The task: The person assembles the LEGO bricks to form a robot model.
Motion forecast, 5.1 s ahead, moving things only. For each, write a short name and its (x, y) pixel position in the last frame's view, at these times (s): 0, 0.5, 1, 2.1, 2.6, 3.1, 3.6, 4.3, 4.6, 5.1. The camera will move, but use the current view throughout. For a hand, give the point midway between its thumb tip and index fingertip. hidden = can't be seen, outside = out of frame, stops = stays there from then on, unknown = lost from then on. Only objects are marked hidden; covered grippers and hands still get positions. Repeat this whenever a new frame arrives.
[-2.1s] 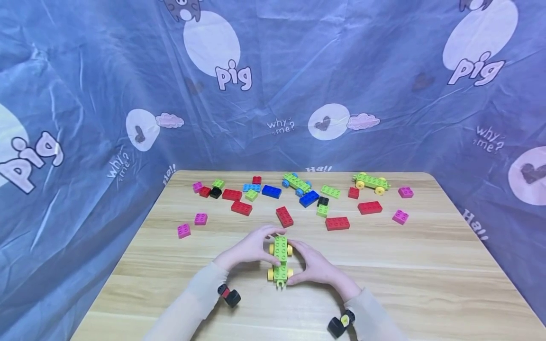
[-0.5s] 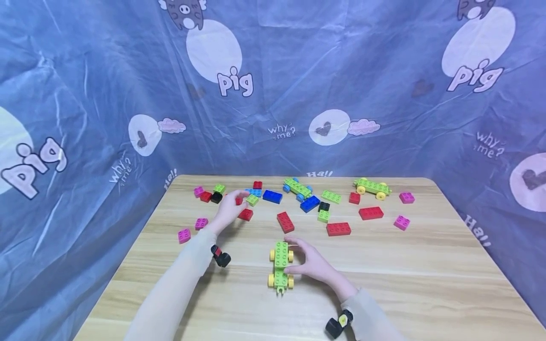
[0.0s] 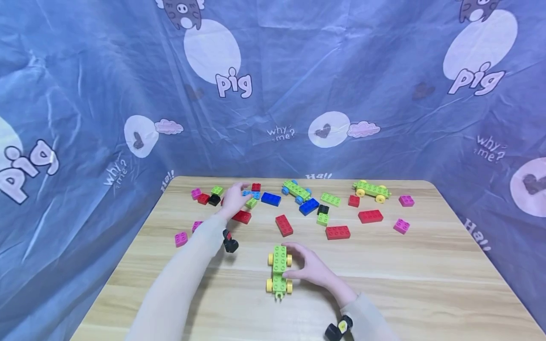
red square brick: (256, 187) (256, 187) (256, 187) (258, 182) (260, 180) (264, 194) (272, 207) (280, 229) (280, 238) (279, 246)
left hand: (255, 190) (259, 186) (263, 185) (264, 182) (267, 178) (273, 193) (281, 207) (289, 232) (290, 241) (290, 249)

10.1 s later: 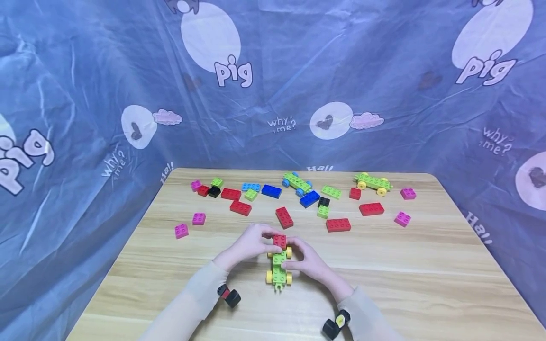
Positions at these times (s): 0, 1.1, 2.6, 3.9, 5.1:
green wheeled base with raised green brick: (279, 264) (279, 264) (249, 252) (245, 248) (245, 249)
red square brick: (280, 242) (280, 242) (252, 229) (246, 225) (245, 226)
left hand: (289, 245) (286, 242) (255, 230) stops
right hand: (286, 255) (288, 254) (258, 241) (256, 237) (343, 201)

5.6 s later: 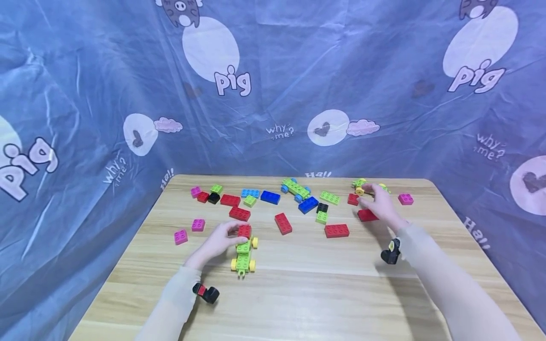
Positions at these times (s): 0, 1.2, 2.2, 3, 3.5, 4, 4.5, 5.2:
flat green base with yellow wheels: (369, 188) (369, 186) (368, 186) (368, 187) (367, 184) (363, 201) (349, 216) (325, 244)
left hand: (252, 233) (252, 233) (252, 231) (251, 232) (252, 232) (252, 231) (254, 225) (304, 231)
right hand: (368, 193) (377, 188) (376, 190) (379, 190) (377, 187) (372, 205) (357, 221) (331, 249)

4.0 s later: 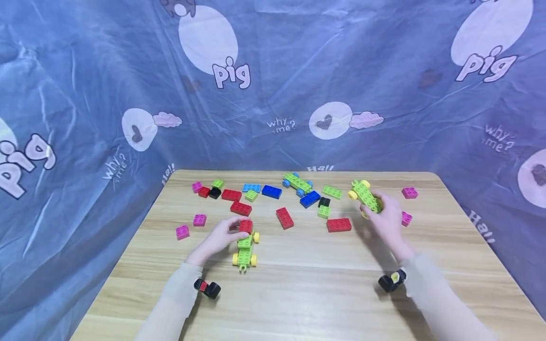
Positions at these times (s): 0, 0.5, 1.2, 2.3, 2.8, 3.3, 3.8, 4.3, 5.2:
flat green base with yellow wheels: (366, 196) (352, 211) (327, 240) (318, 253) (319, 254) (317, 253) (318, 255) (318, 259) (319, 261)
left hand: (254, 227) (255, 221) (306, 227) (317, 252) (317, 253) unknown
right hand: (375, 200) (360, 216) (333, 245) (323, 256) (327, 250) (328, 253) (329, 255) (329, 259) (350, 240)

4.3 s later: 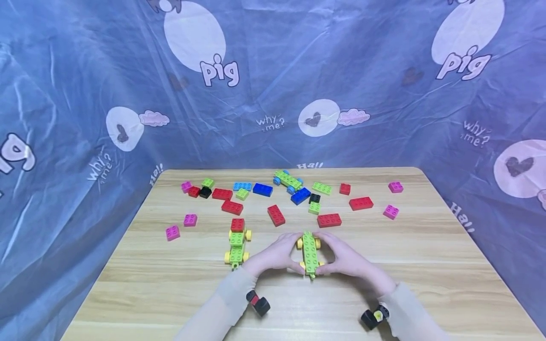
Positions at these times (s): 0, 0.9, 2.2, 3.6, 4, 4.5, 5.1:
magenta square brick: hidden hidden (391, 211) (346, 208) (320, 219) (312, 240) (311, 244)
right hand: (320, 254) (340, 234) (398, 212) (350, 210) (323, 222) (314, 243) (313, 247)

